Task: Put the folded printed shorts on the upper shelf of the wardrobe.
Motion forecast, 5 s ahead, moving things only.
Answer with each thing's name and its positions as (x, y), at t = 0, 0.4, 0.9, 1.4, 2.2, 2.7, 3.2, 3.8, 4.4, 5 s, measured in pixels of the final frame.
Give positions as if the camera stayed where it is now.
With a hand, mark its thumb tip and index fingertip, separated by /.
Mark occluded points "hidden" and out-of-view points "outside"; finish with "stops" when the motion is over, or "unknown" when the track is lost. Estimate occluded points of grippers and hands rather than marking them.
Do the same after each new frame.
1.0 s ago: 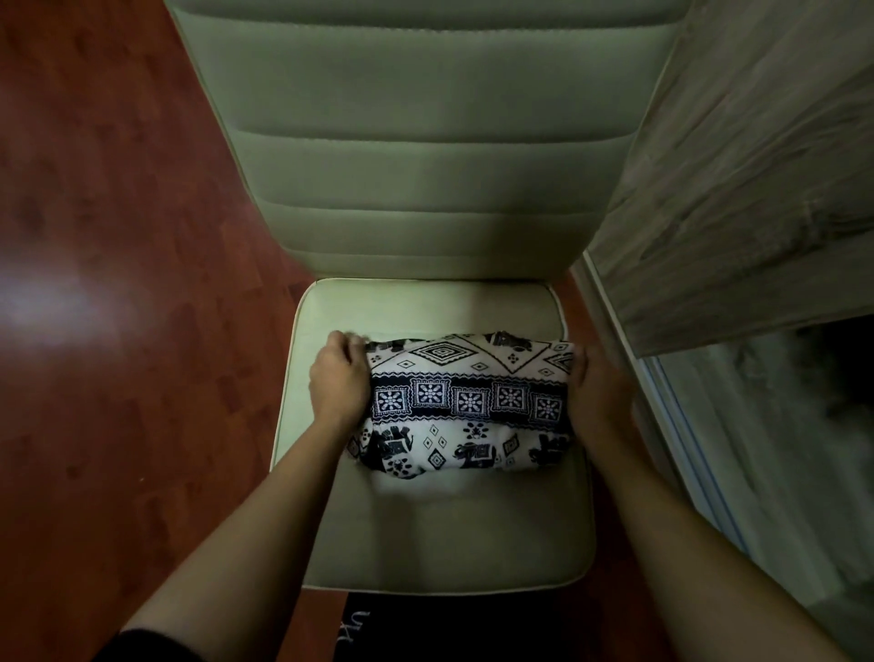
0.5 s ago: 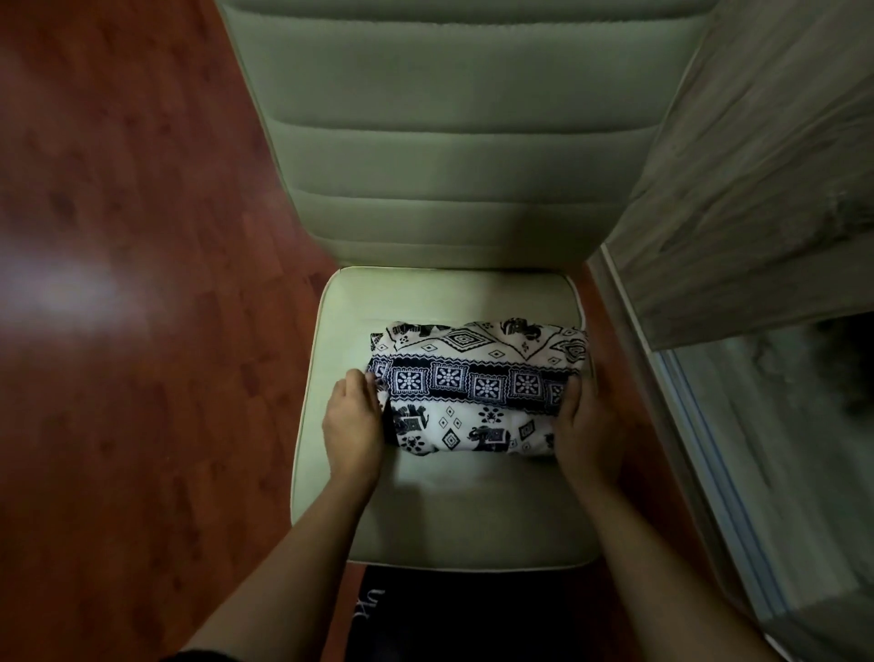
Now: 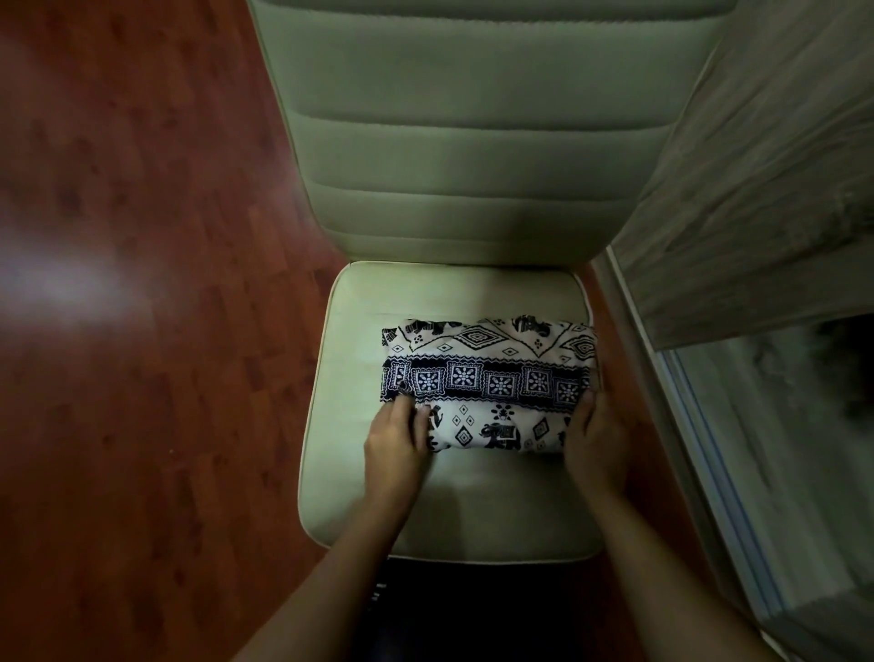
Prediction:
folded black-and-white printed shorts: (489, 385) (489, 386) (485, 391) (484, 390) (478, 380) outside hidden hidden hidden hidden
left hand: (425, 406)/(415, 423) (432, 417)/(422, 414) (418, 358)/(411, 326) (448, 364)/(404, 330) (450, 355)/(414, 349) unknown
right hand: (589, 391)/(577, 412) (584, 396)/(577, 416) (557, 373)/(559, 343) (514, 374)/(579, 347) (521, 363)/(551, 357) outside unknown

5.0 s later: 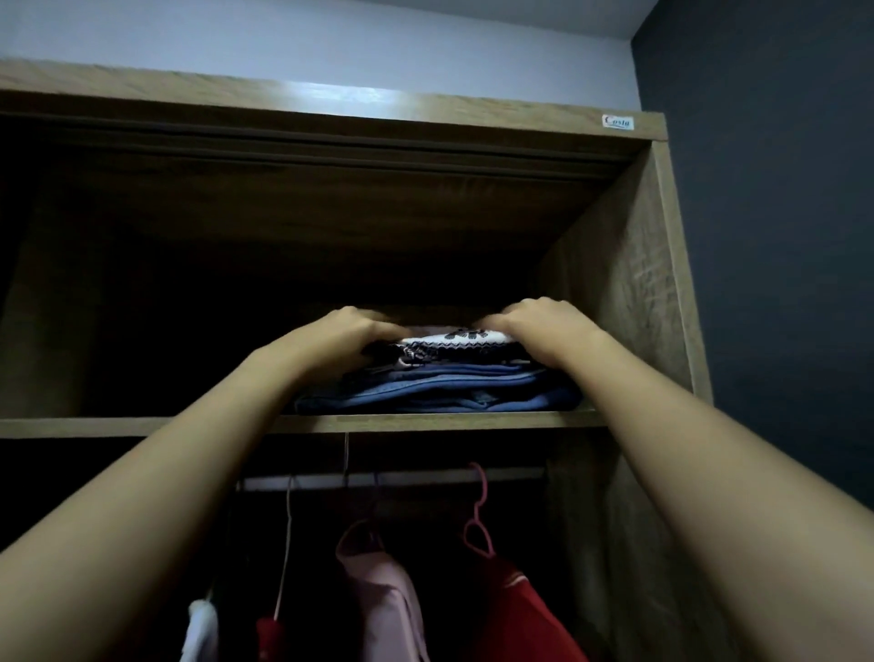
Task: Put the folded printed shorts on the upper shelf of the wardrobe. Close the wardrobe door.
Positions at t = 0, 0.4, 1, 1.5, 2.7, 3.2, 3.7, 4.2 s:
folded black-and-white printed shorts: (444, 345) (442, 352) (466, 354) hidden hidden hidden hidden hidden
left hand: (377, 348)/(420, 328) (379, 350)/(409, 332) (242, 358)/(244, 324) outside outside outside outside outside
right hand: (506, 329)/(467, 316) (505, 352)/(505, 351) (319, 476)/(316, 423) unknown

